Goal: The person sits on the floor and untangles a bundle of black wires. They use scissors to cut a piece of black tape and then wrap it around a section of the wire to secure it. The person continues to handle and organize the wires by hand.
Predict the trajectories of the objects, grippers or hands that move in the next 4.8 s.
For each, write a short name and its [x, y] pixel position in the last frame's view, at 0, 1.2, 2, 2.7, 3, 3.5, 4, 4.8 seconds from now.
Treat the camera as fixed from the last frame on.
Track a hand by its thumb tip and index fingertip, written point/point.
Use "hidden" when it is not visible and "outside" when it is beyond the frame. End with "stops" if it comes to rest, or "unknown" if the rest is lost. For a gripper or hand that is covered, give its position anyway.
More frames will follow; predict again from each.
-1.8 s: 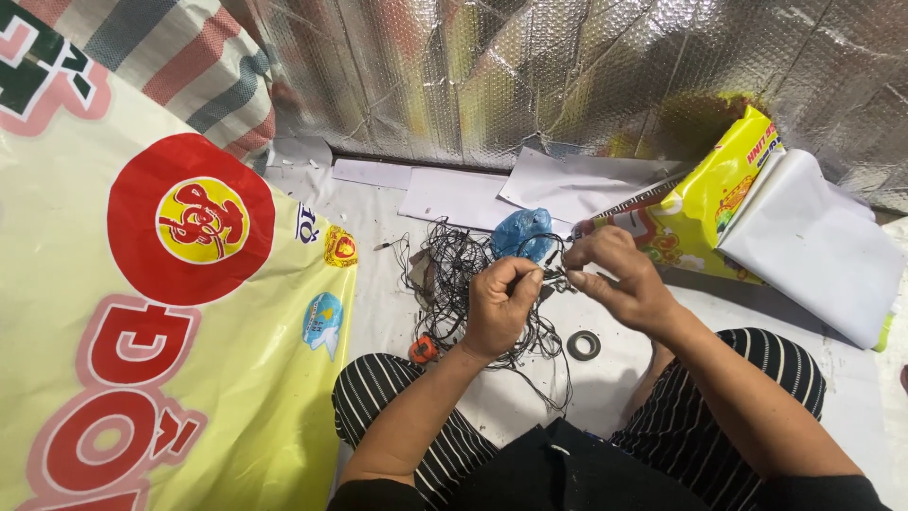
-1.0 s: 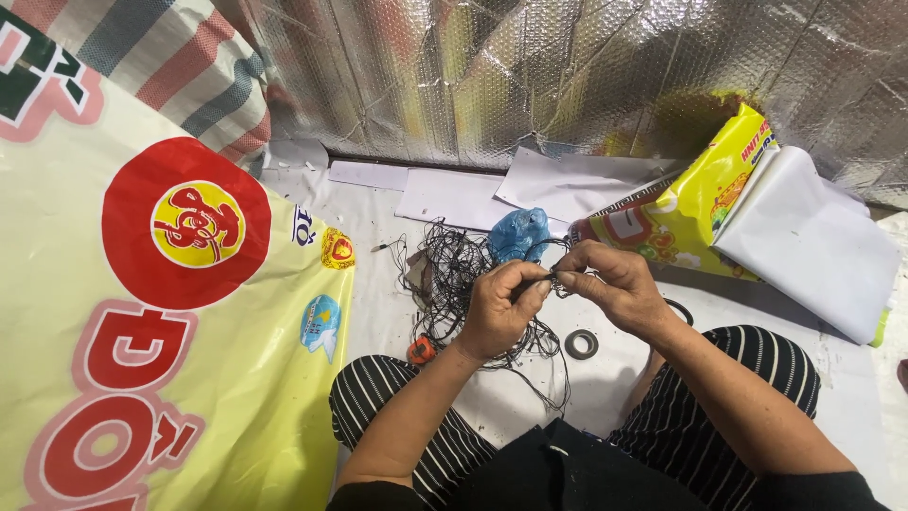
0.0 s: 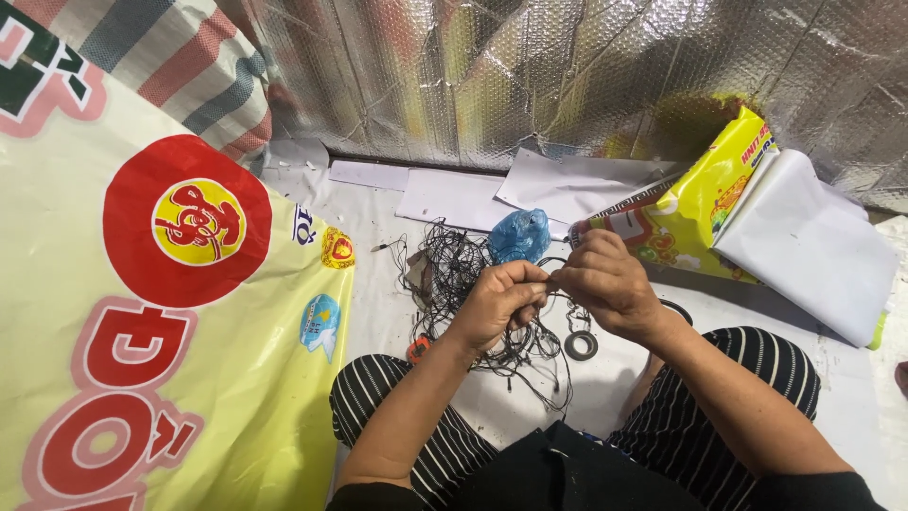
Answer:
tangled black string-light wires: [463, 288] [463, 288] [466, 285] [464, 285] [463, 285] [464, 282] [496, 299] [475, 291]
left hand: [540, 286]/[548, 282] [537, 275]/[543, 279] [535, 278]/[539, 291] [538, 279]/[539, 290] [538, 278]/[540, 293] [532, 268]/[536, 282] [508, 221]/[512, 235] [413, 193]/[421, 206]
right hand: [556, 282]/[555, 283] [580, 287]/[559, 280] [554, 284]/[555, 280] [552, 277]/[549, 289] [545, 278]/[540, 289] [545, 269]/[545, 279] [533, 223]/[529, 235] [508, 252]/[502, 236]

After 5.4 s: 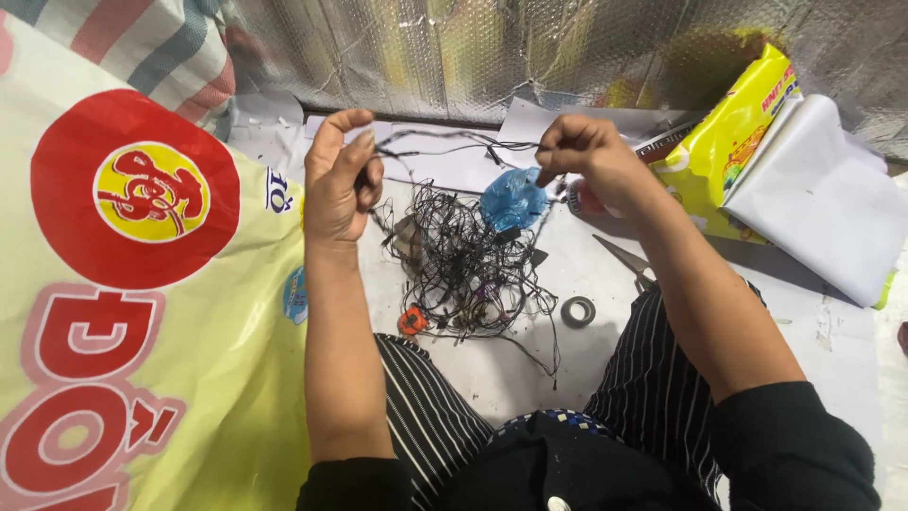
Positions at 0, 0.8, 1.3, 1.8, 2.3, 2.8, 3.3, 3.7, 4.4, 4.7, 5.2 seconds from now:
tangled black string-light wires: [470, 253] [461, 257] [462, 260] [463, 258] [468, 262] [469, 260] [467, 263] [464, 257] [466, 257] [464, 259] [472, 271]
left hand: [367, 132]/[364, 118] [404, 169]/[414, 157] [418, 159]/[429, 135] [453, 161]/[469, 130] [464, 167]/[482, 120] [443, 203]/[454, 150] [401, 173]/[448, 139] [375, 153]/[370, 110] [362, 188]/[362, 177] [397, 203]/[391, 177] [500, 189]/[516, 233]
right hand: [539, 167]/[545, 156] [572, 142]/[573, 136] [570, 198]/[561, 183] [515, 192]/[512, 198] [493, 210]/[496, 210] [592, 137]/[584, 106] [590, 104]/[596, 104] [566, 138]/[581, 144] [547, 156]/[544, 161] [531, 158]/[522, 157] [546, 134]/[534, 124]

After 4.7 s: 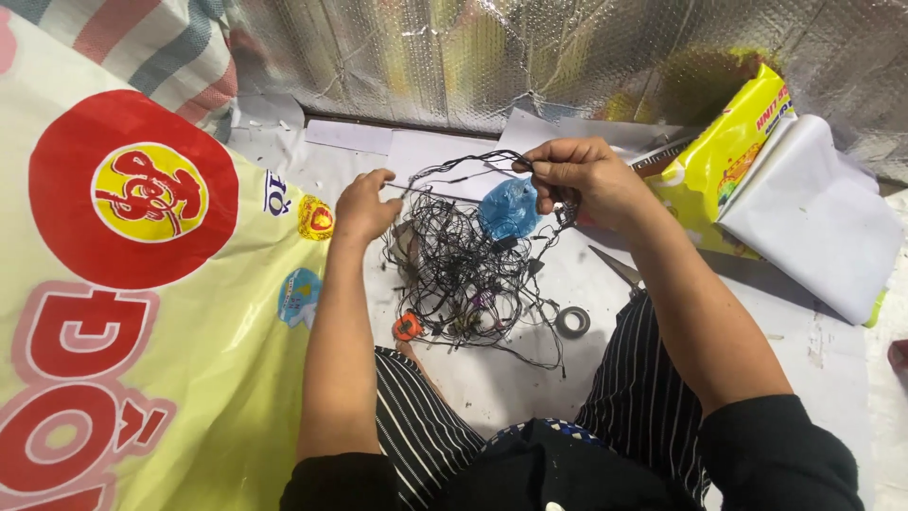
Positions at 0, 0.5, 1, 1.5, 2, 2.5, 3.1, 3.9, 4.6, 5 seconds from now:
left hand: [397, 206]/[392, 180] [501, 195]/[516, 238] [371, 122]/[401, 100] [416, 133]/[456, 124] [421, 140]/[457, 133] [423, 146]/[450, 142] [464, 153]/[486, 151] [414, 128]/[421, 105] [445, 127]/[482, 158] [379, 112]/[420, 139]
right hand: [532, 165]/[524, 163] [548, 141]/[536, 131] [562, 162]/[552, 150] [522, 243]/[505, 221] [511, 193]/[502, 187] [512, 184]/[506, 199] [504, 183]/[497, 188] [511, 179]/[501, 184] [500, 206]/[492, 178] [494, 208]/[490, 208]

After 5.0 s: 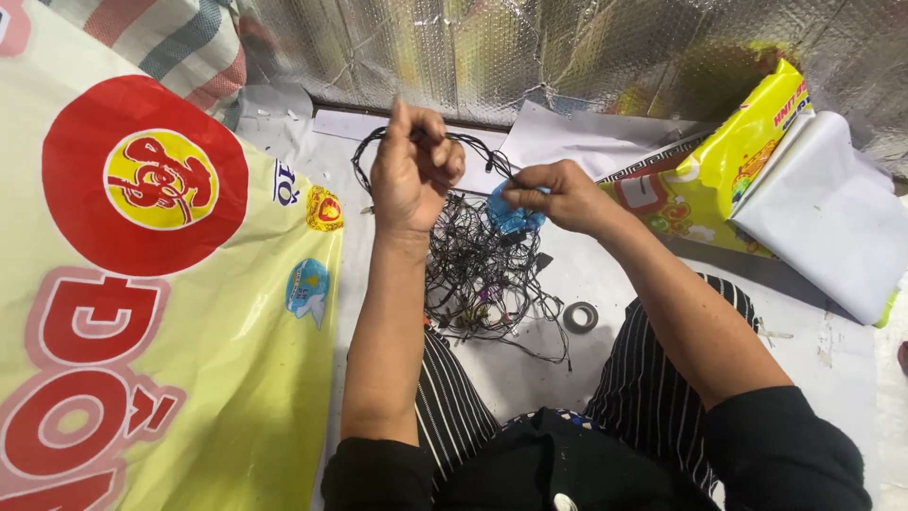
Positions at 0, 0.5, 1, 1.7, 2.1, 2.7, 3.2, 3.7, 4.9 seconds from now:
left hand: [392, 103]/[433, 131] [489, 137]/[496, 113] [473, 135]/[500, 140] [397, 121]/[444, 134] [392, 115]/[440, 121] [348, 117]/[395, 105] [363, 120]/[410, 111] [341, 120]/[383, 103] [336, 117]/[388, 111]
right hand: [505, 203]/[501, 203] [514, 182]/[513, 177] [508, 221]/[507, 206] [564, 146]/[564, 142] [543, 149]/[543, 168] [540, 201]/[539, 202] [568, 135]/[561, 161] [552, 145]/[545, 171] [563, 145]/[538, 156]

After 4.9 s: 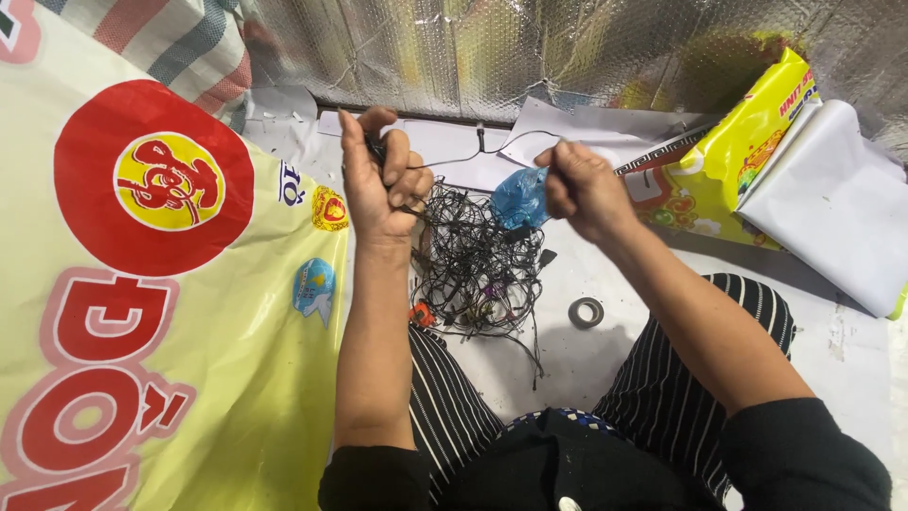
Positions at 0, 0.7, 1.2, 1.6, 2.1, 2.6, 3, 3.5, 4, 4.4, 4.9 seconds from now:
left hand: [338, 119]/[388, 112] [353, 127]/[406, 125] [384, 130]/[444, 138] [367, 121]/[419, 117] [331, 113]/[369, 99] [369, 118]/[415, 107] [454, 160]/[509, 167] [412, 157]/[476, 177] [390, 136]/[455, 158] [433, 143]/[499, 170] [316, 122]/[359, 112]
right hand: [565, 142]/[541, 154] [565, 143]/[520, 203] [568, 153]/[525, 206] [545, 198]/[557, 212] [600, 225]/[608, 247] [507, 322]/[523, 324] [481, 224]/[474, 242] [517, 189]/[513, 182] [528, 279]/[525, 279] [490, 209]/[491, 200] [565, 166]/[569, 167]

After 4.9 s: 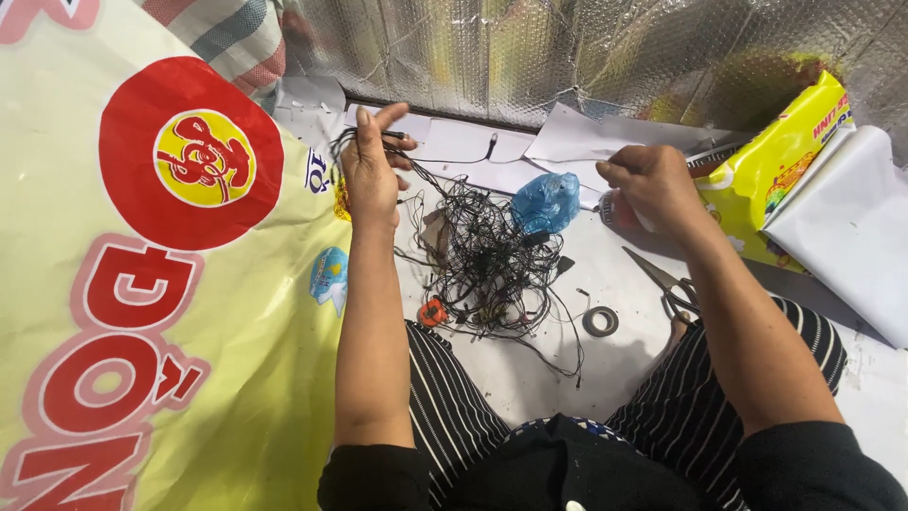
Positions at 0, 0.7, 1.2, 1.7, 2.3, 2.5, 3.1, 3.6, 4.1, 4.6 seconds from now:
tangled black string-light wires: [490, 258] [494, 256] [504, 265] [506, 277] [494, 260] [496, 258] [500, 268] [497, 270] [496, 269] [498, 255]
left hand: [357, 113]/[398, 107] [388, 111]/[439, 79] [463, 147]/[537, 134] [479, 170]/[557, 200] [428, 136]/[507, 158] [432, 138]/[511, 159] [457, 165]/[534, 202] [452, 163]/[525, 206] [455, 157]/[532, 204] [365, 119]/[432, 116]
right hand: [598, 174]/[600, 176] [532, 289]/[540, 303] [539, 234]/[533, 233] [548, 213]/[566, 175] [518, 240]/[524, 241] [535, 269]/[534, 263] [572, 210]/[536, 225] [572, 260]/[534, 258] [539, 251]/[526, 260] [581, 178]/[585, 182]

